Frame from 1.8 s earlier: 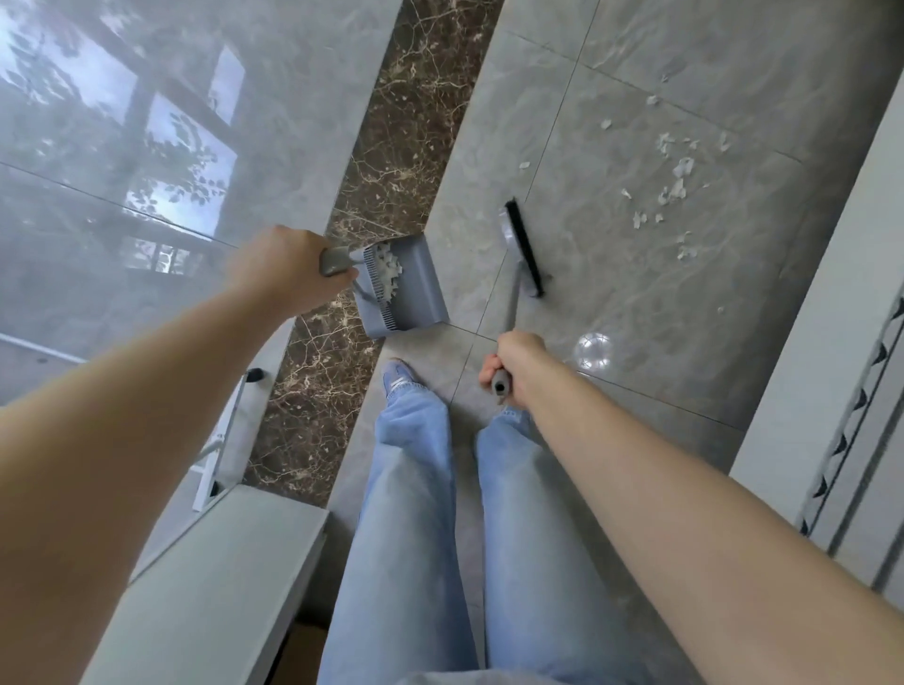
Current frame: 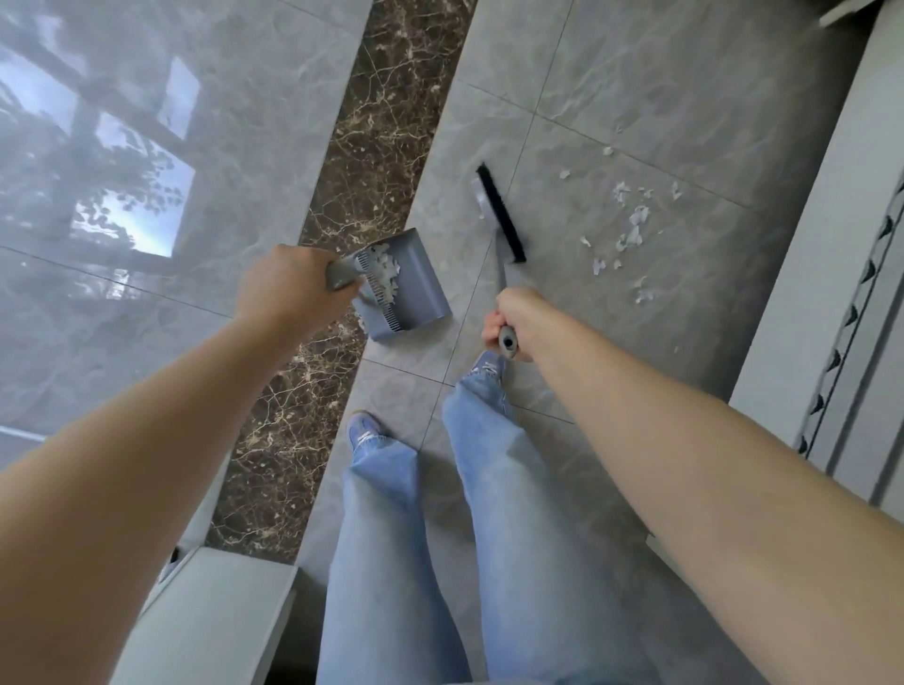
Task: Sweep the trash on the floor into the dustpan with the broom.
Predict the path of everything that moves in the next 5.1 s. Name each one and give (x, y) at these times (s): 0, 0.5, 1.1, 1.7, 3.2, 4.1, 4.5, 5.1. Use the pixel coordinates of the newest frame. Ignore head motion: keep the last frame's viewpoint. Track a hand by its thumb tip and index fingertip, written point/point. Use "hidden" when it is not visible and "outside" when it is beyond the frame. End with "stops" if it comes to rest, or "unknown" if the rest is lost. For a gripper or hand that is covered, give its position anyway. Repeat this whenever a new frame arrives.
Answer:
gray long-handled dustpan: (398, 285) (457, 259) (530, 242) (721, 268) (695, 200) (584, 107) (548, 103) (525, 72)
gray broom with black bristles: (501, 237) (528, 240) (609, 227) (850, 337) (756, 233) (586, 169) (592, 141) (602, 95)
white paper scraps: (630, 229) (630, 229) (630, 229) (630, 229) (732, 181) (605, 94) (557, 85) (532, 61)
left hand: (350, 268)/(325, 294) (417, 240)/(386, 264) (495, 233)/(461, 241) (701, 255)/(661, 257) (663, 163)/(625, 159) (545, 81)/(516, 78) (537, 78)/(505, 85) (522, 57)/(484, 63)
right hand: (506, 322)/(505, 314) (537, 352)/(523, 333) (609, 349)/(604, 328) (805, 398)/(814, 401) (714, 330)/(700, 311) (511, 238)/(489, 248) unknown

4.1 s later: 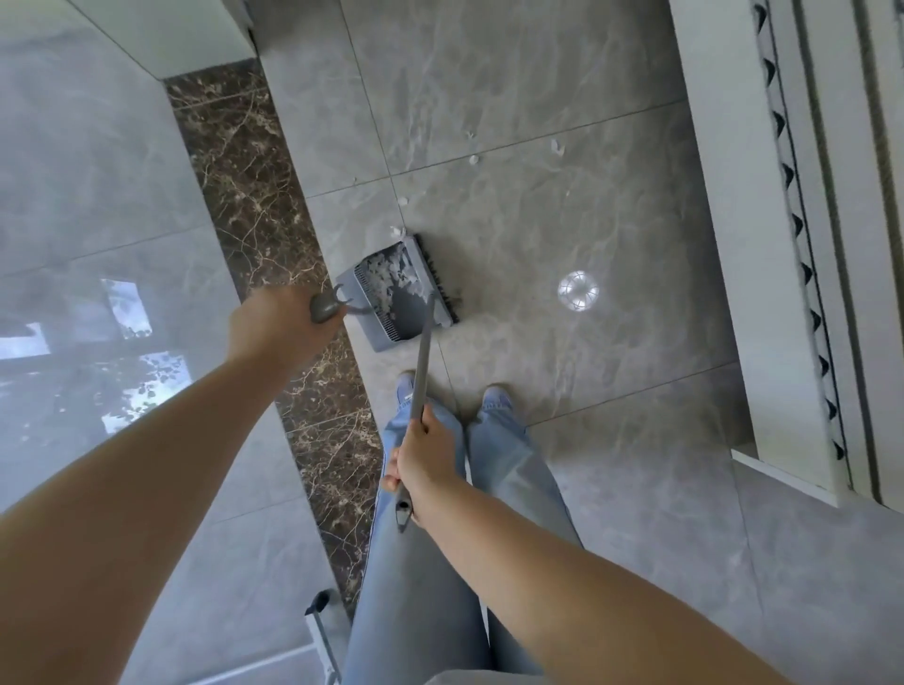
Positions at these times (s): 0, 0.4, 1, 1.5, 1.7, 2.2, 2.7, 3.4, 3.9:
gray long-handled dustpan: (386, 294) (356, 306) (317, 311) (255, 308) (263, 305) (272, 289) (245, 293) (190, 317) (187, 334)
gray broom with black bristles: (432, 304) (419, 284) (398, 252) (378, 223) (329, 261) (351, 245) (327, 234) (238, 304) (241, 308)
white paper scraps: (394, 271) (353, 289) (318, 297) (240, 300) (249, 299) (260, 282) (231, 285) (176, 305) (178, 328)
left hand: (339, 302)/(313, 327) (332, 300)/(313, 317) (305, 307)/(283, 325) (190, 315)/(168, 346) (190, 310)/(167, 345) (210, 298)/(187, 332) (150, 325)/(117, 365) (105, 337)/(100, 369) (134, 341)/(115, 383)

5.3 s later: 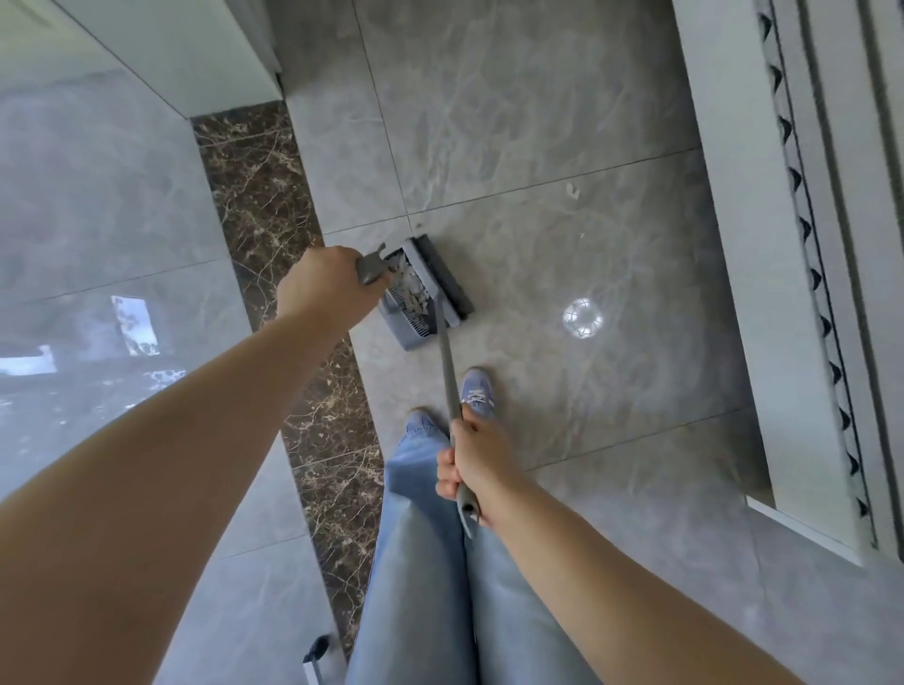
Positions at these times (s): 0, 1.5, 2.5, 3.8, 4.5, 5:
gray long-handled dustpan: (408, 297) (429, 294) (704, 233) (795, 263) (793, 273) (783, 239)
gray broom with black bristles: (439, 302) (522, 244) (795, 222) (873, 322) (844, 336) (795, 273)
white paper scraps: (408, 292) (421, 286) (701, 226) (797, 254) (795, 266) (789, 232)
left hand: (380, 266)/(355, 292) (398, 297)/(366, 318) (665, 254)/(639, 274) (770, 251)/(729, 259) (786, 264)/(742, 265) (770, 235)/(740, 237)
right hand: (458, 422)/(455, 436) (514, 374)/(516, 371) (746, 311)/(739, 300) (785, 417)/(782, 395) (771, 415)/(776, 401) (719, 384)/(736, 372)

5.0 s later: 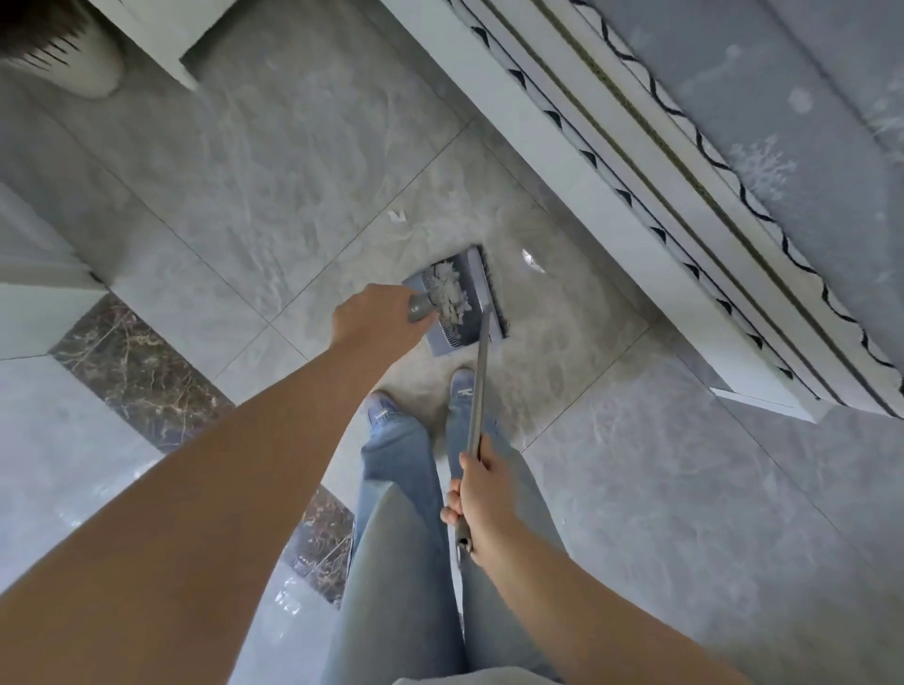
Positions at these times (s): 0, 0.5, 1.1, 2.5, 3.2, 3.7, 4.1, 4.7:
gray long-handled dustpan: (448, 301) (274, 306) (252, 323) (162, 494) (107, 527) (112, 512) (196, 411) (336, 262)
gray broom with black bristles: (486, 314) (394, 172) (276, 295) (233, 452) (178, 391) (114, 521) (239, 358) (434, 220)
white paper scraps: (449, 292) (264, 301) (244, 318) (161, 484) (100, 521) (104, 506) (187, 412) (328, 259)
left hand: (436, 302)/(407, 325) (234, 331)/(214, 367) (214, 346)/(203, 380) (93, 515)/(89, 521) (82, 554)/(75, 584) (92, 534)/(84, 566) (171, 428)/(167, 459) (302, 258)/(291, 289)
right hand: (466, 452)/(462, 445) (429, 288)/(412, 279) (333, 392)/(321, 399) (262, 551)/(243, 568) (237, 443)/(217, 460) (184, 608)/(163, 624) (311, 422)/(297, 422) (466, 295)/(456, 289)

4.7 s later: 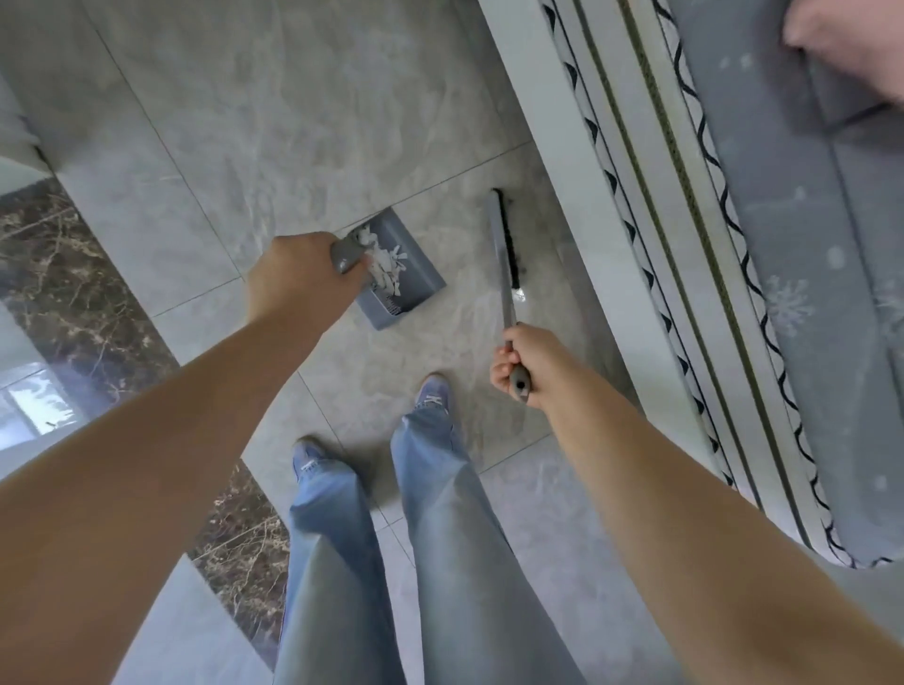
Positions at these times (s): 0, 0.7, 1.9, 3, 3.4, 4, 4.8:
gray long-handled dustpan: (391, 268) (477, 225) outside outside outside outside outside
gray broom with black bristles: (504, 258) (600, 208) (389, 13) outside outside outside outside
white paper scraps: (384, 263) (473, 219) outside outside outside outside outside
left hand: (356, 251)/(331, 282) (435, 205)/(411, 232) outside outside outside outside outside
right hand: (507, 345)/(504, 337) (588, 317)/(577, 308) (385, 157)/(371, 149) (362, 48)/(351, 56) outside (294, 49)/(294, 57) outside

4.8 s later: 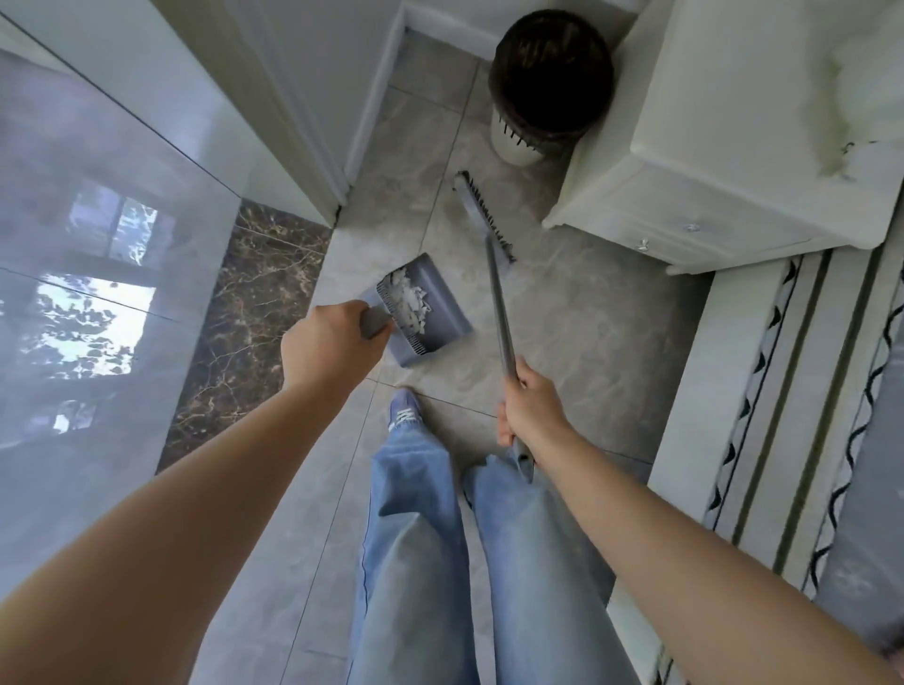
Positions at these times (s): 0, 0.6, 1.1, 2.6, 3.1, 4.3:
gray long-handled dustpan: (415, 309) (409, 304) (422, 302) (433, 294) (430, 298) (430, 260)
gray broom with black bristles: (489, 244) (446, 230) (497, 309) (501, 299) (519, 302) (523, 293)
white paper scraps: (408, 302) (400, 297) (418, 292) (428, 286) (424, 288) (425, 256)
left hand: (377, 314)/(356, 340) (376, 295)/(349, 317) (382, 285)/(347, 303) (399, 272)/(368, 286) (397, 274)/(366, 288) (399, 257)/(367, 273)
right hand: (508, 377)/(511, 349) (517, 379)/(531, 377) (624, 389)/(637, 395) (652, 354)/(642, 342) (693, 379)/(678, 357) (633, 368)/(625, 365)

